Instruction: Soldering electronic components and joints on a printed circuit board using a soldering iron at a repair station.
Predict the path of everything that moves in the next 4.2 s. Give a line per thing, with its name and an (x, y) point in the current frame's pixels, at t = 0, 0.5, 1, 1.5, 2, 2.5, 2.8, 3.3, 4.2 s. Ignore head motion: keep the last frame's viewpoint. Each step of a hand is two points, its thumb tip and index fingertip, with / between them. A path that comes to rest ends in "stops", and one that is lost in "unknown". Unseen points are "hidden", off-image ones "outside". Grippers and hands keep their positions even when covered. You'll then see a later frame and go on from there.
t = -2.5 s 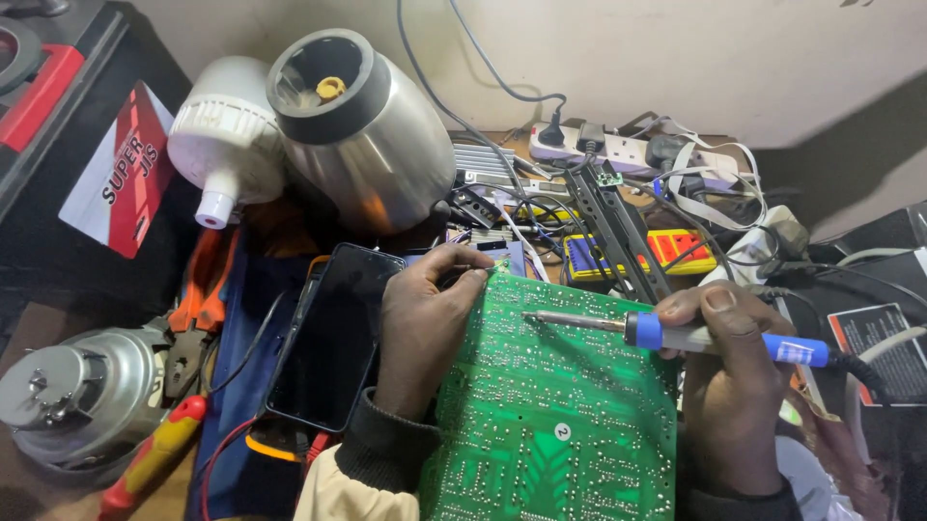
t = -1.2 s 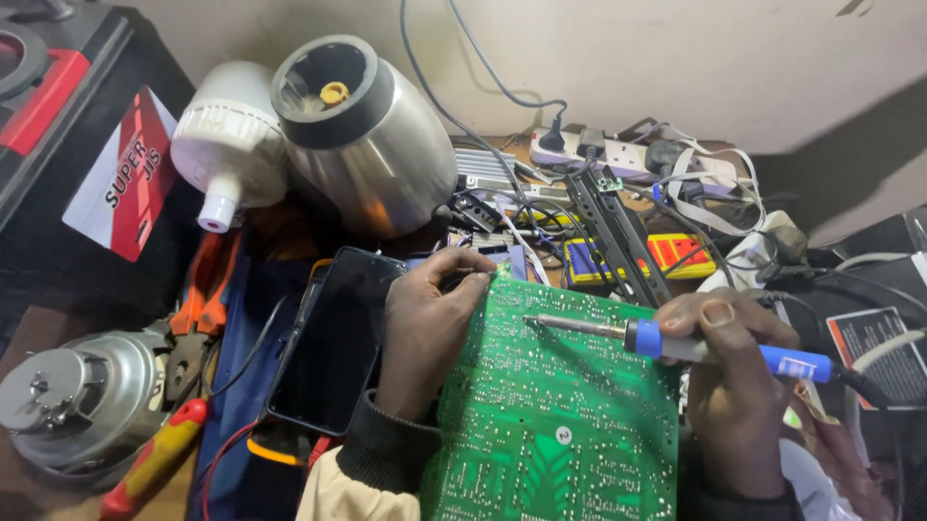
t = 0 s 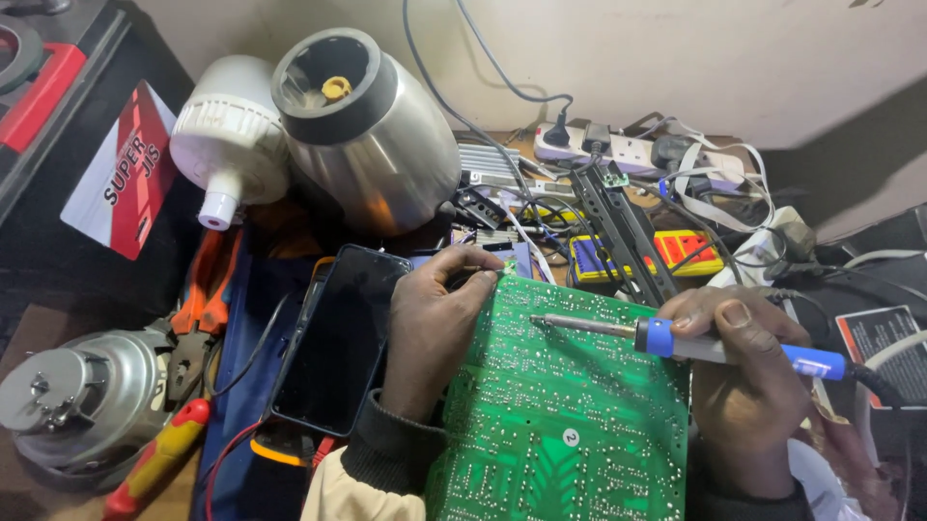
right hand: (733, 312)/(688, 332) (735, 312)/(693, 335) (733, 312)/(691, 338) (735, 311)/(694, 333) (740, 312)/(699, 335) (735, 314)/(686, 335) (737, 313)/(693, 332) (743, 310)/(696, 332) (744, 282)/(692, 321)

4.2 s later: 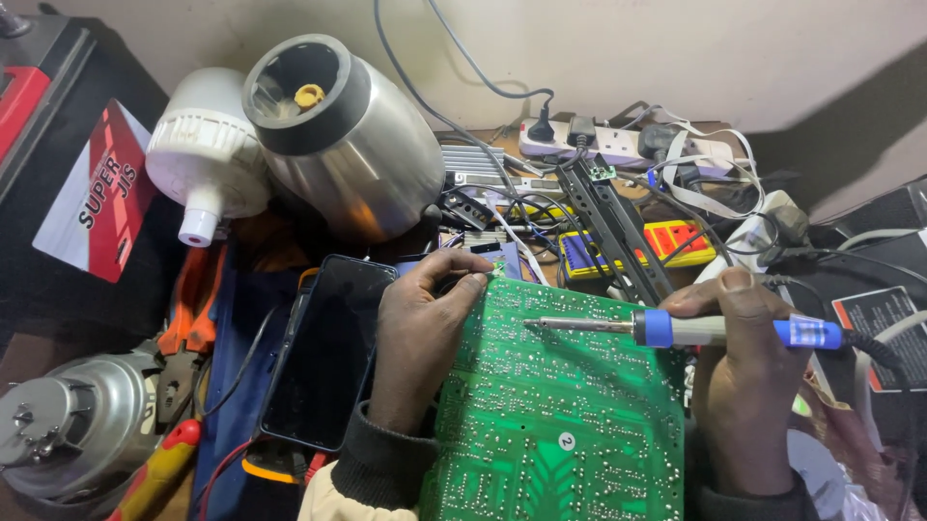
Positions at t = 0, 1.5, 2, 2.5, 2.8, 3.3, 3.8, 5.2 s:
left hand: (480, 279)/(493, 277) (473, 313)/(486, 314) (489, 328)/(495, 328) (492, 327)/(495, 329) (491, 327)/(497, 328) (490, 330)/(498, 333) (481, 321)/(486, 322) (478, 319)/(484, 320)

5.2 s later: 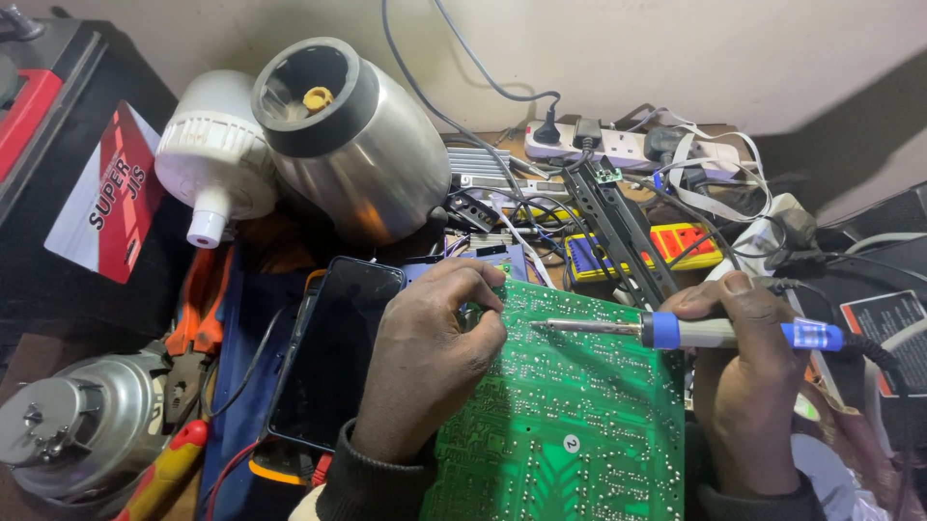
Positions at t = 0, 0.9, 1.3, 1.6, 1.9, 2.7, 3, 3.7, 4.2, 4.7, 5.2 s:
right hand: (732, 278)/(690, 317) (736, 276)/(696, 316) (733, 280)/(693, 316) (731, 279)/(694, 317) (721, 282)/(681, 312) (706, 285)/(674, 314) (712, 285)/(671, 315) (711, 283)/(674, 315) (709, 283)/(669, 315) (711, 282)/(672, 311) (703, 289)/(671, 315)

